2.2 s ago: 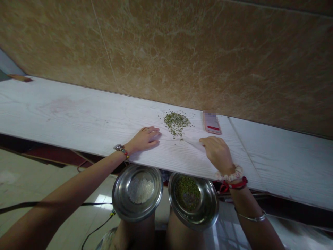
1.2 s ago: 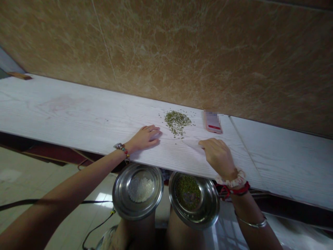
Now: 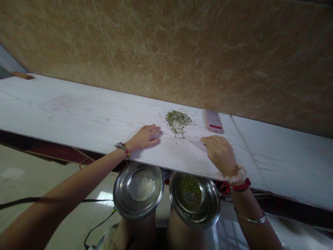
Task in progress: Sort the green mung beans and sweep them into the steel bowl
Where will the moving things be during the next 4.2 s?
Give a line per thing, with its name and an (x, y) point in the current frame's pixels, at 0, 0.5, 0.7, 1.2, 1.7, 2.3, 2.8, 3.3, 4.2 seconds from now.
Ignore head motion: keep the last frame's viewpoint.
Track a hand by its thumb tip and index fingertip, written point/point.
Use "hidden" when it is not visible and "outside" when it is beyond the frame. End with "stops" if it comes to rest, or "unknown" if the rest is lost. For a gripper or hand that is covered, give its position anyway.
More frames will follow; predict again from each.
clear plastic scraper sheet: (196, 143) (196, 144) (196, 146) (195, 145) (199, 146) (197, 144) (196, 143) (192, 147) (192, 149)
right hand: (206, 143)/(199, 143) (206, 144)/(199, 144) (210, 147)/(201, 147) (208, 146)/(199, 146) (213, 147)/(203, 146) (209, 144)/(200, 144) (207, 143)/(200, 143) (204, 146)/(195, 147) (205, 148)/(196, 150)

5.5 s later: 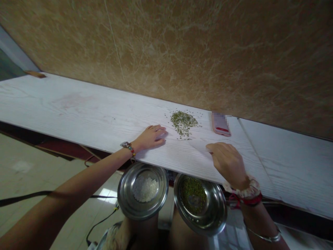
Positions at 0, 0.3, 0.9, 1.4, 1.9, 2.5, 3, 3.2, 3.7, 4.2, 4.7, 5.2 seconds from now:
clear plastic scraper sheet: (201, 148) (206, 152) (216, 148) (198, 147) (216, 151) (209, 151) (207, 150) (204, 150) (197, 151) (178, 152) (157, 152) (173, 143)
left hand: (164, 140)/(166, 134) (164, 140)/(166, 134) (163, 140)/(165, 134) (163, 140)/(165, 134) (163, 140)/(166, 135) (161, 141)/(165, 134) (160, 141)/(165, 135) (160, 141)/(165, 135) (148, 138)/(153, 132) (141, 133)/(143, 127) stops
right hand: (214, 150)/(204, 149) (220, 156)/(209, 154) (225, 148)/(220, 144) (206, 147)/(201, 145) (220, 141)/(217, 138) (213, 138)/(210, 134) (213, 139)/(211, 132) (211, 138)/(209, 133) (203, 140)/(200, 140) (184, 138)/(182, 139) (160, 142)/(158, 141) (174, 131)/(170, 133)

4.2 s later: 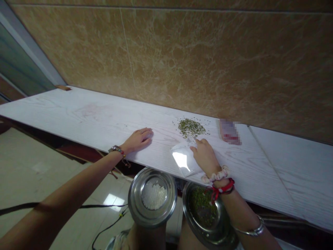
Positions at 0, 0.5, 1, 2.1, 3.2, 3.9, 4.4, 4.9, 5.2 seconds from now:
clear plastic scraper sheet: (186, 159) (166, 159) (182, 151) (213, 140) (209, 145) (210, 146) (210, 147) (213, 148) (212, 148)
left hand: (150, 139)/(153, 134) (149, 139)/(152, 134) (149, 139)/(152, 134) (160, 135)/(162, 132) (172, 128)/(172, 122) (174, 137)/(176, 129) stops
right hand: (192, 146)/(190, 146) (169, 149)/(167, 148) (183, 139)/(179, 140) (224, 138)/(216, 137) (220, 147)/(209, 144) (221, 148)/(211, 147) (223, 148)/(213, 147) stops

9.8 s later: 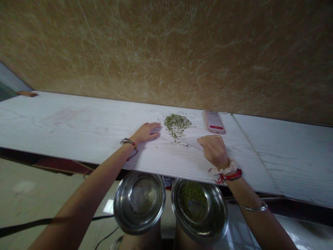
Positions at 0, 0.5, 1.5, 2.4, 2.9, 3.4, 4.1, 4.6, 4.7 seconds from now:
clear plastic scraper sheet: (192, 142) (191, 145) (192, 147) (193, 155) (200, 147) (195, 174) (191, 145) (184, 138) (183, 134)
small batch of green mung beans: (185, 145) (185, 146) (187, 149) (188, 160) (193, 164) (193, 174) hidden hidden hidden
left hand: (159, 134)/(161, 127) (159, 134)/(161, 127) (157, 140)/(160, 135) (157, 142)/(159, 136) (156, 143)/(160, 138) (158, 146)/(161, 139) (158, 145)/(157, 138) stops
right hand: (203, 142)/(194, 142) (203, 144)/(194, 144) (204, 146)/(195, 146) (204, 150)/(198, 155) (216, 151)/(209, 149) (208, 177)/(197, 175) (200, 145)/(195, 143) (190, 138)/(185, 136) (188, 134)/(184, 132)

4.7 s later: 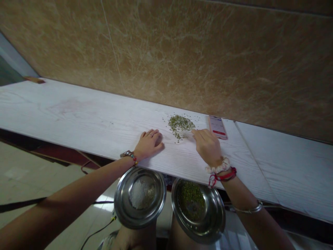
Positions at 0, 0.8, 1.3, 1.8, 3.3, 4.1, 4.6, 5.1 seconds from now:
clear plastic scraper sheet: (188, 135) (185, 135) (185, 140) (186, 141) (186, 144) (188, 144) (186, 145) (196, 155)
left hand: (162, 144)/(160, 136) (159, 136)/(159, 135) (155, 137)/(158, 136) (155, 136)/(158, 134) (158, 132)/(159, 131) (155, 139)/(160, 134) (148, 142)/(154, 138) (149, 143)/(154, 138)
right hand: (194, 135)/(189, 134) (193, 135)/(187, 133) (193, 138)/(187, 138) (193, 140)/(187, 139) (198, 143)/(189, 142) (200, 145)/(190, 145) (199, 148)/(190, 147) (210, 156)/(198, 155)

